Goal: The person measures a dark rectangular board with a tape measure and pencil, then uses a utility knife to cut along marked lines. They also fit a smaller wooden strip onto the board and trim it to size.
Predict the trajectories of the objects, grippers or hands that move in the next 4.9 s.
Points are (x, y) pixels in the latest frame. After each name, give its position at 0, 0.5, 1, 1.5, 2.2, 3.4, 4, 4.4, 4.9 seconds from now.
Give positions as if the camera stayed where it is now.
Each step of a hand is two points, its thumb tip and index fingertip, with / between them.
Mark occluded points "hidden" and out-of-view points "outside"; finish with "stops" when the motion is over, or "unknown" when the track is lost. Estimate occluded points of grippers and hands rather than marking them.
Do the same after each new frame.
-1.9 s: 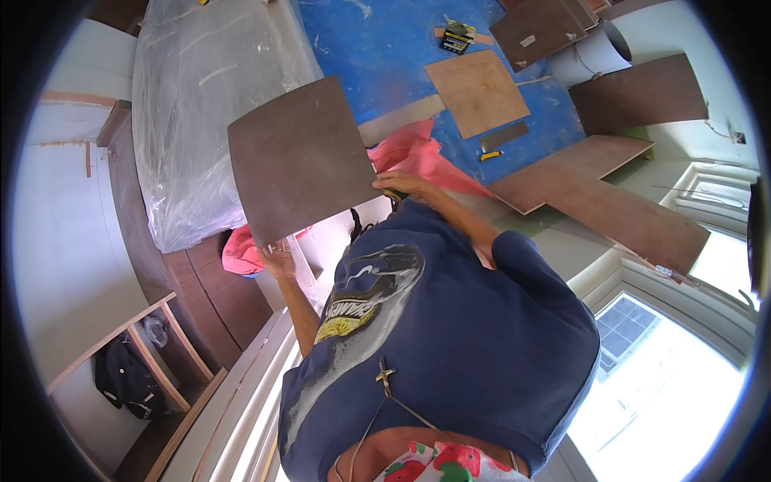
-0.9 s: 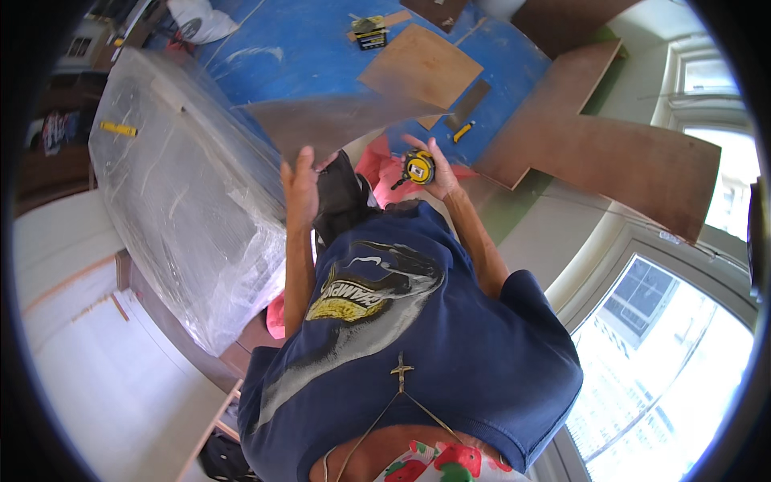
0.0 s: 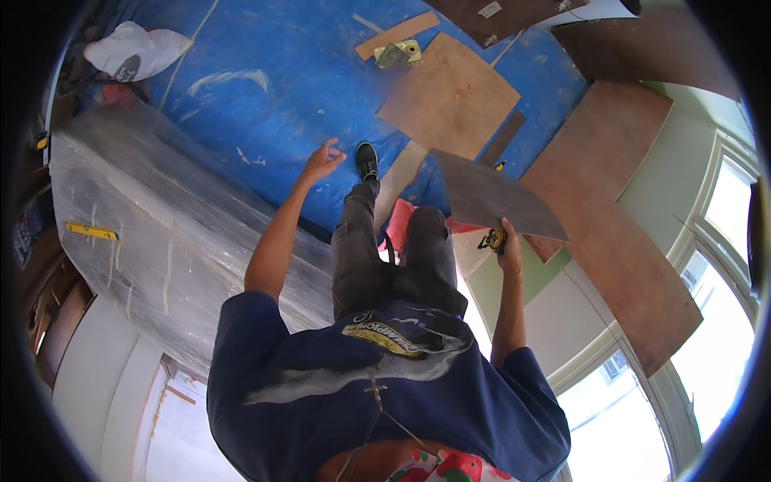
dark brown rectangular laminate board: (494, 196) (487, 136) (454, 116) (449, 109) (442, 107) (444, 105) (503, 92) (504, 88) (443, 102)
yellow and black tape measure: (495, 240) (506, 186) (490, 163) (485, 162) (487, 159) (466, 163) (531, 146) (534, 144) (487, 162)
contact adhesive can with scraper on top: (398, 55) (398, 55) (398, 55) (392, 52) (327, 70) stops
left hand: (345, 156)/(335, 140) (368, 118)/(361, 110) (377, 81)/(357, 62) (388, 68)/(379, 54) (327, 79)/(312, 72) (399, 102)/(394, 96) (473, 20)/(473, 27) (477, 17)/(478, 26) (401, 93)/(399, 89)
right hand: (503, 218)/(496, 218) (502, 168)/(506, 188) (483, 151)/(492, 160) (477, 150)/(484, 158) (474, 143)/(483, 144) (467, 150)/(472, 156) (532, 132)/(524, 133) (535, 130)/(527, 130) (486, 151)/(483, 149)

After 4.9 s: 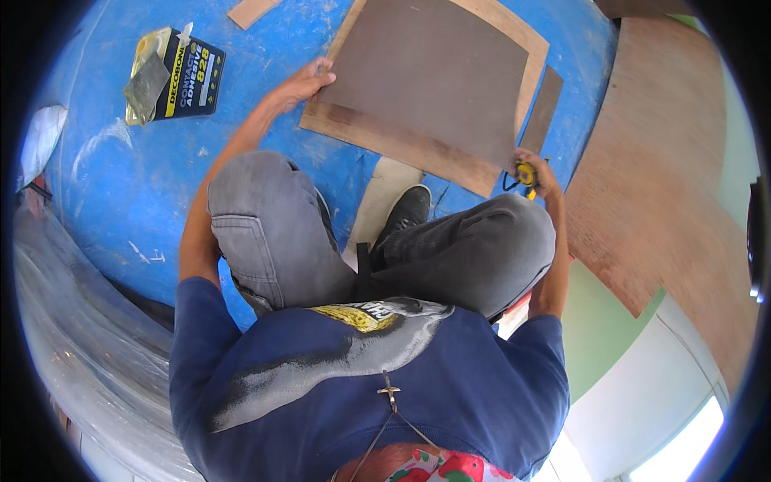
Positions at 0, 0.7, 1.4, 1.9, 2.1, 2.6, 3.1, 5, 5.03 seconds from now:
yellow and black tape measure: (526, 174) (384, 132) (492, 173) (496, 174) (502, 176) (510, 182) (505, 199) (448, 217) (451, 215)
left hand: (337, 77)/(334, 72) (376, 123)/(378, 118) (314, 102)/(320, 99) (319, 102)/(323, 99) (320, 101)/(325, 98) (322, 103)/(323, 99) (323, 96)/(318, 77) (329, 133)/(339, 110) (330, 132)/(340, 109)
right hand: (523, 154)/(514, 150) (361, 137)/(385, 94) (483, 171)/(482, 166) (489, 173)/(489, 168) (495, 176)/(496, 172) (502, 180)/(504, 177) (500, 192)/(498, 193) (457, 206)/(452, 206) (457, 205)/(453, 205)

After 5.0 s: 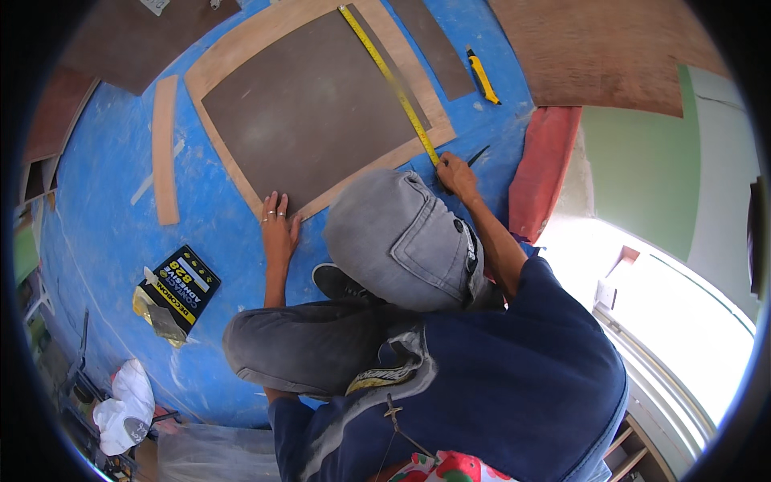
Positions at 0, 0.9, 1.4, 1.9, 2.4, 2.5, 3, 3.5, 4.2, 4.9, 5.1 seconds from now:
dark brown rectangular laminate board: (313, 106) (313, 106) (313, 106) (315, 108) (323, 103) (325, 103) (328, 72) (373, 63) (406, 72) (394, 62) (391, 60)
yellow and black tape measure: (446, 176) (445, 173) (441, 151) (444, 121) (444, 143) (441, 145) (476, 161) (591, 227) hidden hidden hidden
left hand: (296, 218)/(285, 198) (296, 216)/(285, 197) (270, 200)/(260, 194) (265, 185)/(257, 180) (264, 174)/(256, 171) (260, 176)/(257, 171) (282, 77)/(299, 84) (357, 67)/(362, 68) (382, 77)/(386, 75) (388, 68)/(393, 62) (393, 70)/(394, 63)
right hand: (441, 164)/(440, 166) (440, 162)/(441, 163) (440, 156)/(443, 157) (437, 117)/(448, 110) (432, 127)/(450, 108) (432, 130)/(443, 116) (477, 139)/(491, 127) (610, 203)/(619, 176) (565, 193)/(587, 165) (568, 196)/(588, 172) (568, 195)/(586, 173)

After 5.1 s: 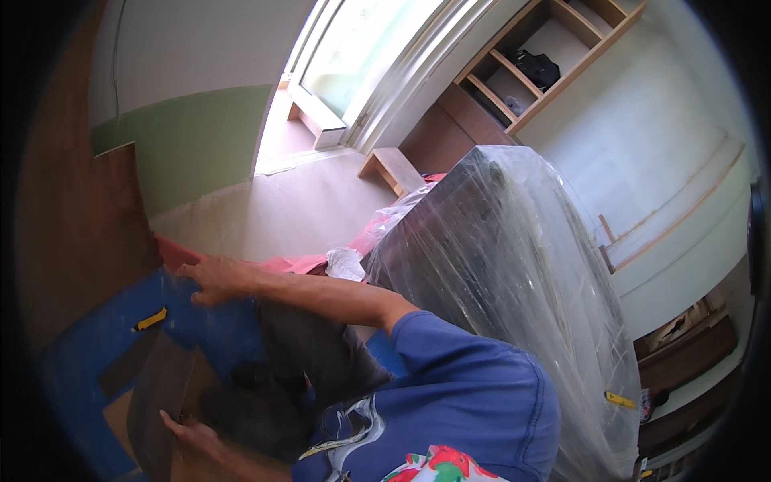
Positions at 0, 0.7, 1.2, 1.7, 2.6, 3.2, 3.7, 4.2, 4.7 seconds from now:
dark brown rectangular laminate board: (157, 404) (157, 400) (153, 432) (169, 406) (436, 4) (482, 65) (504, 49) (539, 50) (550, 13)
yellow and black tape measure: hidden hidden hidden (388, 321) hidden hidden (530, 109) (557, 103) (591, 63)
left hand: (164, 413)/(158, 405) (160, 415)/(159, 403) (148, 436)/(150, 421) (156, 435)/(166, 395) outside/(446, 7) (489, 30)/(486, 44) (481, 24)/(474, 35) (520, 26)/(516, 37) (543, 24)/(540, 31)
right hand: (199, 300)/(183, 275) (176, 331)/(157, 310) (148, 335)/(143, 319) (371, 278)/(361, 289) (418, 124)/(384, 141) (519, 131)/(493, 126) (542, 107)/(533, 112) (571, 100)/(565, 106) (594, 54)/(587, 56)

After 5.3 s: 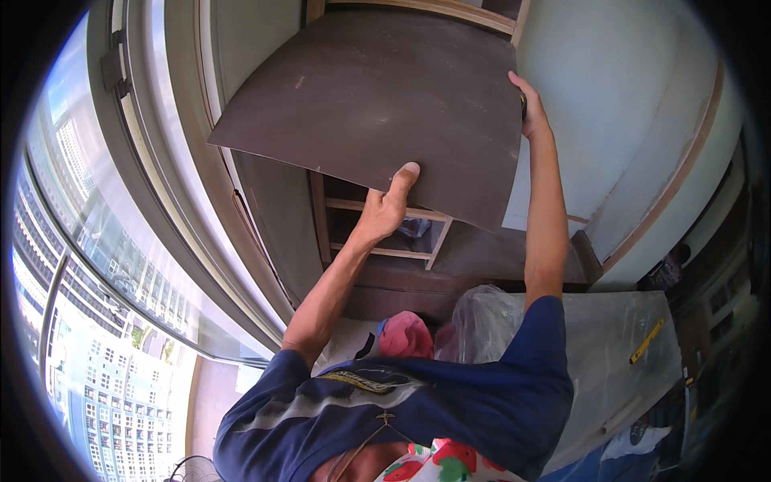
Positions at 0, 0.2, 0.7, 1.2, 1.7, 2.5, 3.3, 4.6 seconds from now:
dark brown rectangular laminate board: (385, 108) (381, 101) (509, 33) outside (457, 8) (413, 142) (401, 124) (399, 252)
yellow and black tape measure: (523, 108) (524, 99) (527, 82) (528, 74) (519, 74) hidden (443, 228) (455, 387)
left hand: (409, 165)/(414, 166) (421, 154)/(424, 169) (531, 67)/(523, 68) (548, 25)/outside (536, 37)/(466, 9) (353, 223)/(370, 214) (302, 99)/(319, 102) (373, 254)/(371, 237)
right hand: (510, 70)/(497, 76) (514, 63)/(500, 69) (531, 61)/(508, 66) (531, 48)/(505, 51) (526, 55)/(501, 56) (536, 236)/(521, 214) (470, 196)/(456, 185) (474, 374)/(467, 366)

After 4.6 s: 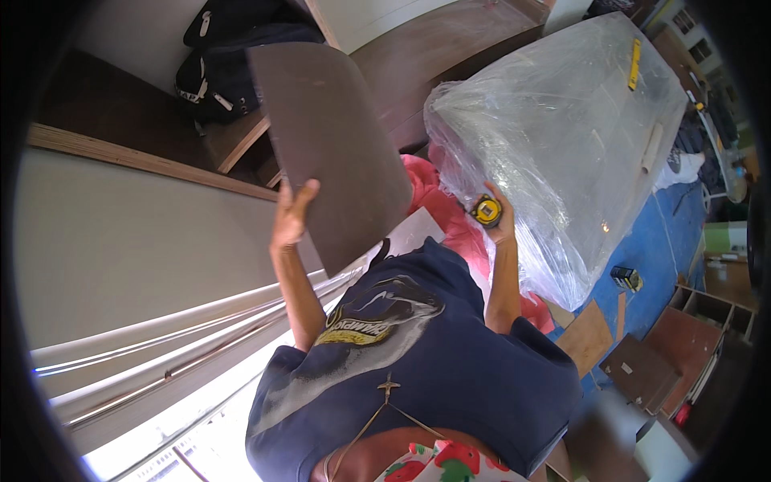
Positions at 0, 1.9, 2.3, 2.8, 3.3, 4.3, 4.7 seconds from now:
dark brown rectangular laminate board: (331, 151) (656, 375) (658, 380) (647, 355) (593, 351) (574, 337) (576, 336)
yellow and black tape measure: (487, 211) outside (555, 427) (592, 370) (553, 359) (560, 353) (560, 353)
left hand: (311, 181)/(297, 161) (652, 344)/(666, 313) (662, 351)/(666, 338) (653, 350)/(649, 347) (620, 342)/(616, 340) (592, 316)/(593, 311) (593, 314)/(596, 312)
right hand: (495, 188)/(483, 183) outside (566, 435)/(566, 428) (597, 376)/(593, 371) (557, 358)/(549, 360) (605, 390)/(603, 391) (614, 377)/(613, 378)

